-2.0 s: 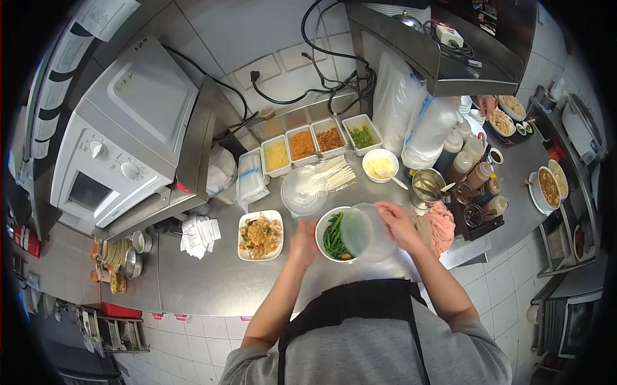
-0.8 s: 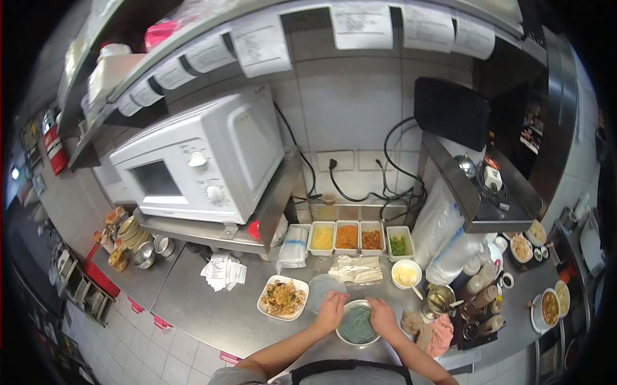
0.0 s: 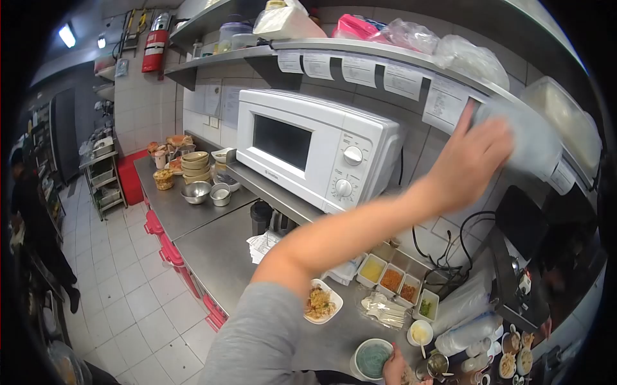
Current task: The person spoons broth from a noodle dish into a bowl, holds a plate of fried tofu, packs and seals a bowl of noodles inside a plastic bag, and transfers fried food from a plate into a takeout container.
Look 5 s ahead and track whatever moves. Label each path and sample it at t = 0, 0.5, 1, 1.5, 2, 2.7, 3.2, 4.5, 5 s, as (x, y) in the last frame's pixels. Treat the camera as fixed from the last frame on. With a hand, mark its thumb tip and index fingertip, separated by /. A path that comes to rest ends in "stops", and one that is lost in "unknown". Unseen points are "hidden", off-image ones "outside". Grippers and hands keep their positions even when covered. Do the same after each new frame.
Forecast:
clear round plastic lid: (374, 359) (375, 358) (376, 357) (378, 358) (381, 361) (379, 362) (285, 330) (360, 350) (360, 350)
white paper bowl of green vegetables: (372, 361) (373, 360) (374, 359) (375, 359) (377, 362) (375, 362) (284, 332) (360, 352) (360, 352)
printed order ticket: (317, 65) (317, 65) (321, 67) (280, 62) (289, 262) (295, 262) (242, 301) stops
left hand: (492, 159)/(509, 148) (522, 99)/(529, 96) (303, 50)/(286, 43) (273, 62)/(269, 57) (270, 265)/(282, 243) (276, 268)/(284, 241) (234, 305)/(238, 292) (304, 343)/(312, 332) (202, 214)/(183, 199)
right hand: (394, 352)/(394, 346) (391, 355)/(391, 353) (395, 351)/(396, 352) (397, 352)/(396, 356) (398, 352)/(395, 358) (398, 354)/(394, 359) (301, 315)/(302, 321) (397, 372)/(396, 369) outside/(398, 383)

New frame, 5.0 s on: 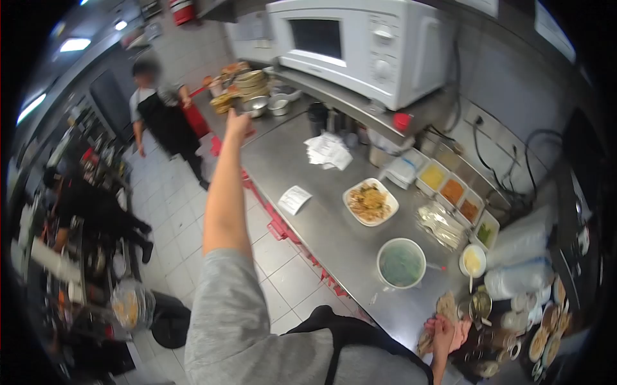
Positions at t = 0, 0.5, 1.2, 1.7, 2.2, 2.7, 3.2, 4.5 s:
small white ceramic bowl: hidden (547, 318) (527, 313) (553, 326) (461, 336) (371, 264) (354, 264) (241, 162)
white plastic spoon: hidden hidden hidden hidden hidden hidden (463, 262) (290, 139)
left hand: (250, 117)/(231, 109) (342, 193)/(344, 186) (434, 280)/(435, 261) (497, 339)/(509, 326) (461, 303)/(473, 319) (351, 234)/(381, 245) (328, 232)/(359, 238) (223, 155)/(247, 154)
right hand: (439, 320)/(436, 316) (469, 342)/(466, 331) (532, 318)/(536, 315) (564, 324)/(566, 319) (502, 324)/(503, 316) (505, 316)/(504, 317) (496, 266)/(493, 263) (295, 137)/(293, 139)

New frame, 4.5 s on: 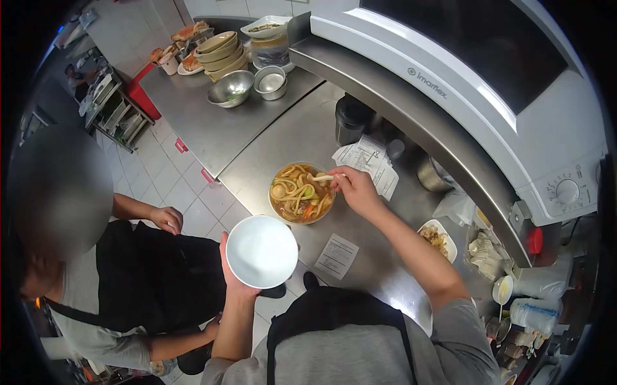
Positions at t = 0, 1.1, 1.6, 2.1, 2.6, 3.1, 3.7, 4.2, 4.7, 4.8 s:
small white ceramic bowl: (261, 251) (259, 223) (275, 202) (263, 200) (258, 203) (274, 198) (259, 201) (269, 199) (263, 201) (262, 201)
white plastic spoon: (326, 177) (332, 180) (315, 176) (329, 173) (333, 178) (291, 200) (328, 182) (320, 174) (326, 177) (329, 181)
left hand: (219, 234)/(260, 220) (215, 215)/(255, 203) (239, 192)/(272, 187) (230, 196)/(260, 186) (224, 201)/(253, 191) (241, 193)/(272, 184) (226, 201)/(253, 190) (236, 196)/(264, 187) (231, 199)/(259, 188) (228, 200)/(256, 189)
right hand: (336, 176)/(329, 175) (352, 181)/(345, 179) (350, 179)/(340, 176) (358, 181)/(350, 177) (357, 185)/(349, 181) (324, 203)/(315, 197) (344, 192)/(340, 186) (353, 185)/(343, 179) (349, 192)/(343, 184) (347, 194)/(342, 187)

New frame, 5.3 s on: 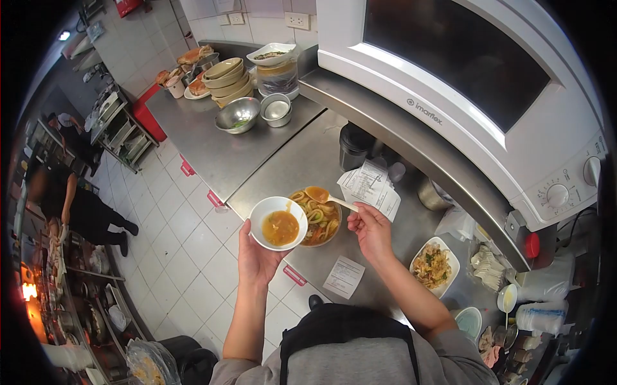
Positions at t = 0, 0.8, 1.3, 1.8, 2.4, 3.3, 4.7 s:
right hand: (362, 208)/(354, 204) (350, 219)/(346, 213) (359, 210)/(350, 204) (354, 218)/(350, 210) (362, 211)/(355, 207) (354, 214)/(348, 209) (365, 210)/(358, 207)

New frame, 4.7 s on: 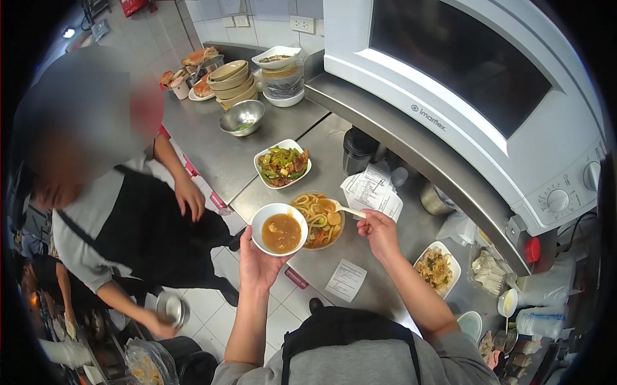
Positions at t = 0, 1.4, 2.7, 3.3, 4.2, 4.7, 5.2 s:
small white ceramic bowl: (280, 229) (261, 227) (266, 236) (265, 238) (278, 231) (264, 221) (284, 187)
white plastic spoon: (343, 209) (334, 204) (319, 220) (319, 241) (296, 229) (324, 226) (306, 187)
left hand: (248, 228)/(273, 218) (230, 228)/(254, 217) (234, 237)/(260, 225) (232, 239)/(259, 227) (247, 230)/(273, 219) (235, 218)/(261, 210) (257, 179)/(280, 177)
right hand: (368, 214)/(361, 211) (350, 202)/(344, 197) (345, 214)/(337, 210) (342, 245)/(337, 240) (328, 237)/(320, 230) (356, 231)/(347, 225) (344, 193)/(356, 159)

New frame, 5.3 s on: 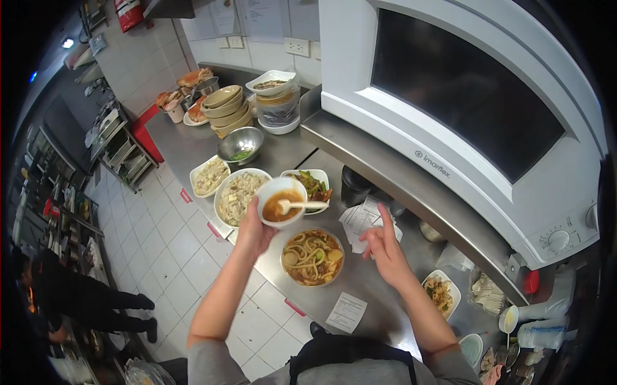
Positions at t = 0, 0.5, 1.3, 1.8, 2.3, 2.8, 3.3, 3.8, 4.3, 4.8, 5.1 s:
clear round plastic lid: (469, 348) (469, 348) (469, 348) (469, 348) (461, 350) (450, 344) (467, 338) stops
white paper bowl of green vegetables: (469, 349) (469, 349) (469, 349) (469, 349) (461, 351) (449, 345) (466, 338) stops
small white ceramic bowl: (281, 202) (288, 142) stops
white plastic spoon: (300, 205) hidden hidden hidden hidden hidden (297, 141) (297, 141) (297, 141) hidden hidden
clear tub of noodle soup: (312, 257) (312, 257) (312, 257) (312, 257) (312, 257) (312, 257) (312, 257) (311, 257) (312, 257) (314, 259) (357, 300)
left hand: (256, 196)/(272, 196) (278, 139)/(284, 145) (251, 169)/(254, 139) (441, 371)/(453, 349) (459, 335)/(456, 329) (436, 337)/(431, 327) (371, 323)/(347, 310) (310, 291)/(276, 253) (315, 290)/(290, 244) (315, 294)/(288, 243) (347, 339)/(324, 276)
right hand: (369, 238)/(380, 208) (399, 281)/(401, 266) (368, 345)/(368, 329) (489, 358)/(490, 353) outside/(455, 380) (489, 344)/(492, 339) (490, 346)/(496, 338) (337, 292)/(346, 243) (332, 287)/(333, 232) (336, 296)/(341, 233) (377, 349)/(403, 280)

